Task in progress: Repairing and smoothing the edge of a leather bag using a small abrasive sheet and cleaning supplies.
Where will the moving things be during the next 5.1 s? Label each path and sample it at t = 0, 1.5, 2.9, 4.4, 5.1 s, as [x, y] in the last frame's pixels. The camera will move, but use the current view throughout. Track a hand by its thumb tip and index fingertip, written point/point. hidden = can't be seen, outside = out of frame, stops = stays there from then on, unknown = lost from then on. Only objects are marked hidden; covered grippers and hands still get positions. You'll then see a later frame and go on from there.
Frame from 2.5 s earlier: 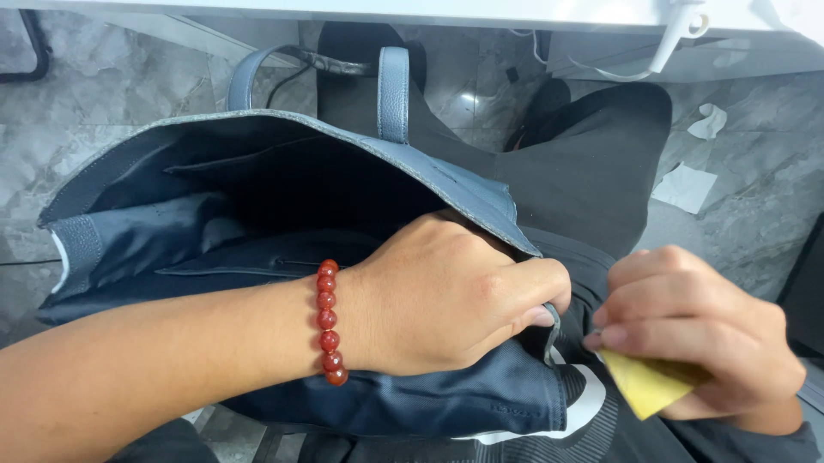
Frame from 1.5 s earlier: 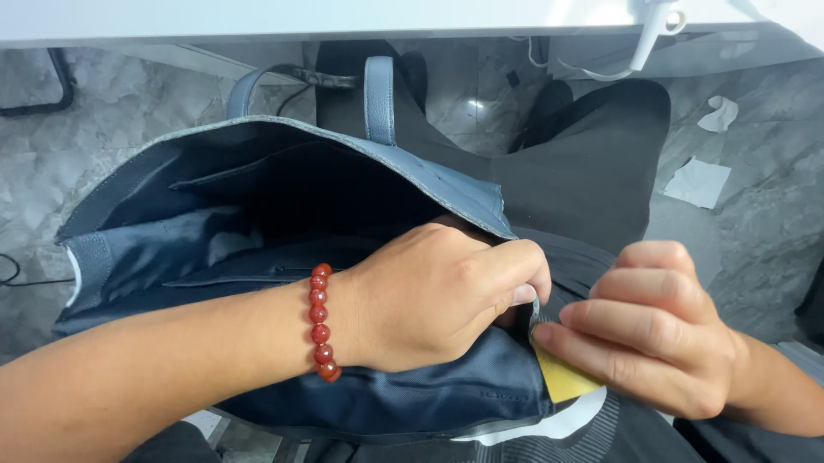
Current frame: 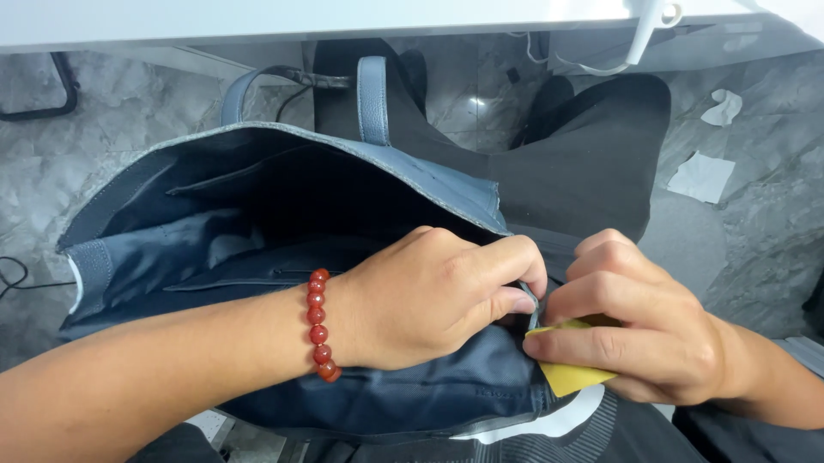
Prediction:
blue leather tote bag: [303, 264] [336, 247] [297, 257] [286, 261] [277, 260]
small yellow and gray sandpaper sheet: [570, 360] [624, 312] [569, 265] [517, 242] [555, 261]
left hand: [529, 307]/[527, 291] [527, 405]/[534, 313] [468, 354]/[473, 326] [483, 336]/[485, 308] [480, 335]/[469, 321]
right hand: [561, 370]/[531, 340] [598, 316]/[636, 308] [561, 288]/[522, 274] [525, 256]/[525, 248] [545, 255]/[562, 248]

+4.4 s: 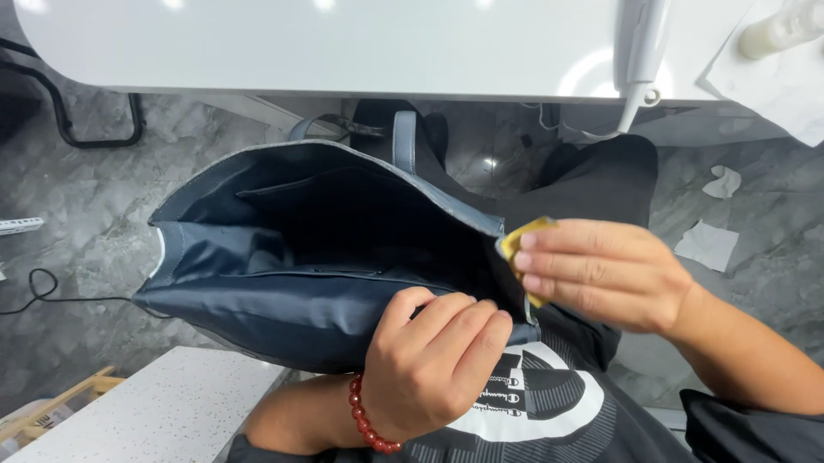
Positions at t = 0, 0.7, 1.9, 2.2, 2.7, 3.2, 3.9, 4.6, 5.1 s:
blue leather tote bag: [335, 260] [327, 258] [319, 256] [317, 263] [318, 260] [318, 257] [318, 260] [309, 258] [307, 256]
small yellow and gray sandpaper sheet: [528, 260] [560, 275] [552, 280] [540, 323] [544, 302] [551, 272] [588, 288] [544, 340] [535, 324]
left hand: [497, 336]/[500, 310] [495, 333]/[486, 321] [491, 347]/[480, 338] [493, 346]/[479, 343] [489, 340]/[468, 350] [490, 342]/[473, 346] [491, 341]/[477, 343] [488, 341]/[464, 351] [487, 346]/[464, 350]
right hand: [534, 273]/[535, 265] [552, 270]/[566, 263] [546, 301]/[536, 291] [528, 335]/[527, 335] [534, 330]/[529, 323] [551, 308]/[535, 286] [575, 302]/[614, 304] [541, 335]/[525, 302] [544, 318]/[524, 283]

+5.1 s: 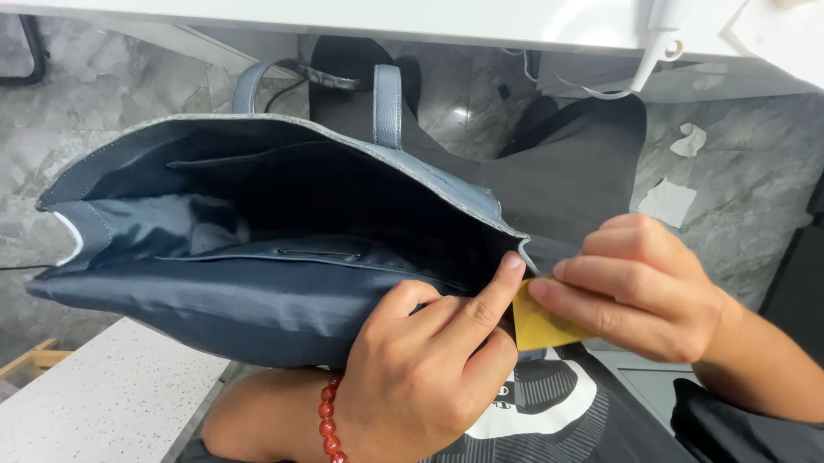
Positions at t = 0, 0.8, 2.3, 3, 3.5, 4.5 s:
blue leather tote bag: [288, 242] [298, 251] [309, 252] [297, 255] stops
small yellow and gray sandpaper sheet: [550, 318] [563, 357] [585, 274] [552, 290] [551, 286] [540, 329]
left hand: [499, 344]/[473, 349] [501, 347]/[470, 357] [502, 361]/[499, 332] [498, 341]/[473, 357] [496, 348]/[464, 367] [502, 346]/[463, 365]
right hand: [557, 309]/[542, 274] [547, 348]/[541, 311] [612, 269]/[575, 268] [564, 310]/[567, 285] [563, 293]/[563, 271] [555, 326]/[544, 320]

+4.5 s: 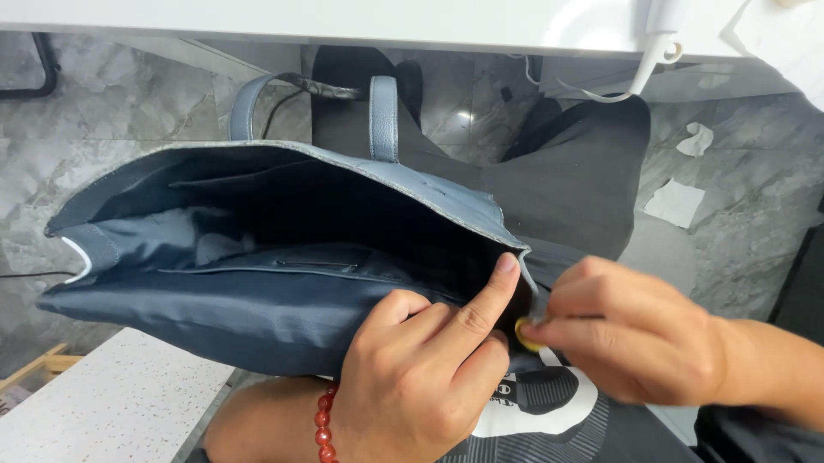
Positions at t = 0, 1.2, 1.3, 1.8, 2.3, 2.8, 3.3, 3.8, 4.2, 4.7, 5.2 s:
blue leather tote bag: [288, 257] [285, 256] [284, 258] [278, 257] [273, 261] [273, 255] [283, 259] [285, 260] [285, 263] [281, 263] [274, 265]
small yellow and gray sandpaper sheet: [534, 329] [528, 319] [535, 280] [520, 302] [510, 280] [498, 256] [564, 232] [518, 262] [514, 277] [523, 289] [522, 321]
left hand: [497, 346]/[459, 365] [499, 339]/[464, 365] [496, 345]/[473, 355] [491, 345]/[466, 353] [488, 361]/[460, 368] [491, 354]/[473, 360] [492, 358]/[465, 370] [494, 358]/[466, 368] [495, 367]/[464, 370] [490, 364]/[468, 362] [486, 376]/[456, 380]
right hand: [550, 326]/[538, 320] [547, 326]/[534, 312] [551, 282]/[539, 273] [531, 304]/[523, 285] [537, 276]/[519, 261] [528, 259]/[506, 239] [582, 223]/[563, 218] [546, 257]/[532, 240] [554, 297]/[525, 260] [558, 313]/[537, 274] [545, 340]/[529, 303]

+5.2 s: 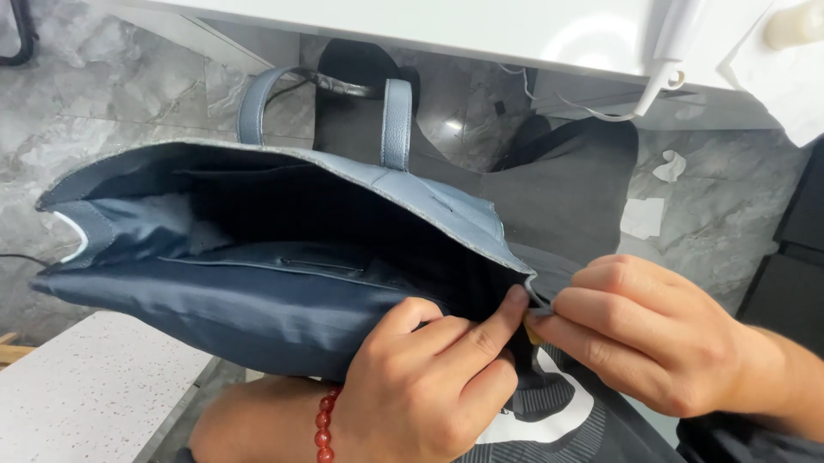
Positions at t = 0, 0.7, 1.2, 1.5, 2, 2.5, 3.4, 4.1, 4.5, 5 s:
blue leather tote bag: [288, 260] [296, 259] [305, 261] [305, 266] [308, 255] [305, 255] [299, 261] [309, 261] [315, 251] [321, 256]
small yellow and gray sandpaper sheet: [537, 324] [540, 348] [537, 367] [536, 348] [533, 351] [534, 323] [534, 337] [543, 340] [548, 314] [584, 310]
left hand: [500, 378]/[469, 382] [504, 365]/[472, 383] [503, 363]/[474, 380] [507, 360]/[475, 378] [508, 364]/[478, 376] [509, 361]/[479, 375] [504, 359]/[468, 381] [505, 361]/[468, 383] [508, 356]/[480, 372] [507, 360]/[487, 367]
right hand: [557, 344]/[546, 307] [553, 347]/[558, 325] [568, 380]/[549, 348] [567, 364]/[549, 328] [567, 369]/[542, 332] [573, 352]/[544, 314] [561, 354]/[551, 327] [571, 345]/[562, 321] [566, 316]/[566, 300] [588, 304]/[589, 291]

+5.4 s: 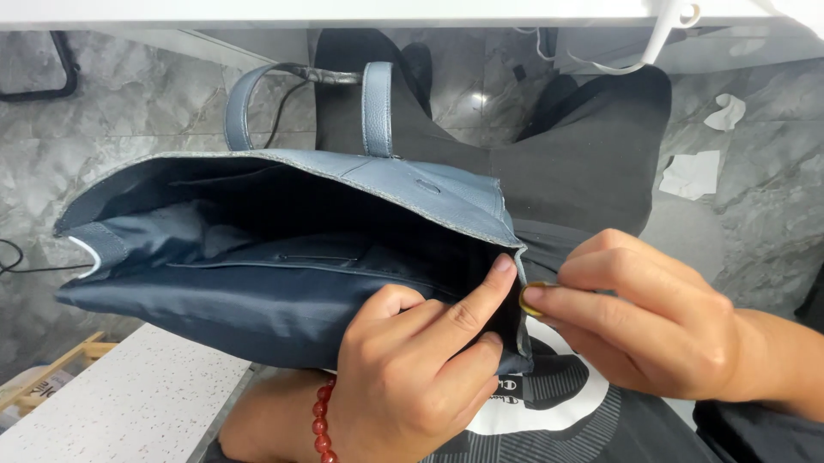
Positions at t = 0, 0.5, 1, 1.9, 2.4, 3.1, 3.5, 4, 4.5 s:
small yellow and gray sandpaper sheet: [536, 297] [521, 302] [514, 340] [522, 321] [559, 301] [528, 303] [517, 351] [523, 325] [517, 348]
left hand: [485, 350]/[462, 360] [483, 358]/[443, 381] [484, 369]/[443, 382] [479, 353]/[443, 375] [480, 308]/[514, 269] [511, 288]/[511, 294] [519, 295]/[524, 299] [517, 290]/[524, 293] [521, 296]/[523, 293]
right hand: [538, 305]/[539, 285] [550, 322]/[527, 285] [539, 354]/[522, 320] [540, 318]/[527, 303] [571, 304]/[555, 290] [540, 298]/[539, 282] [532, 348]/[526, 328] [541, 327]/[535, 304] [545, 355]/[527, 326]

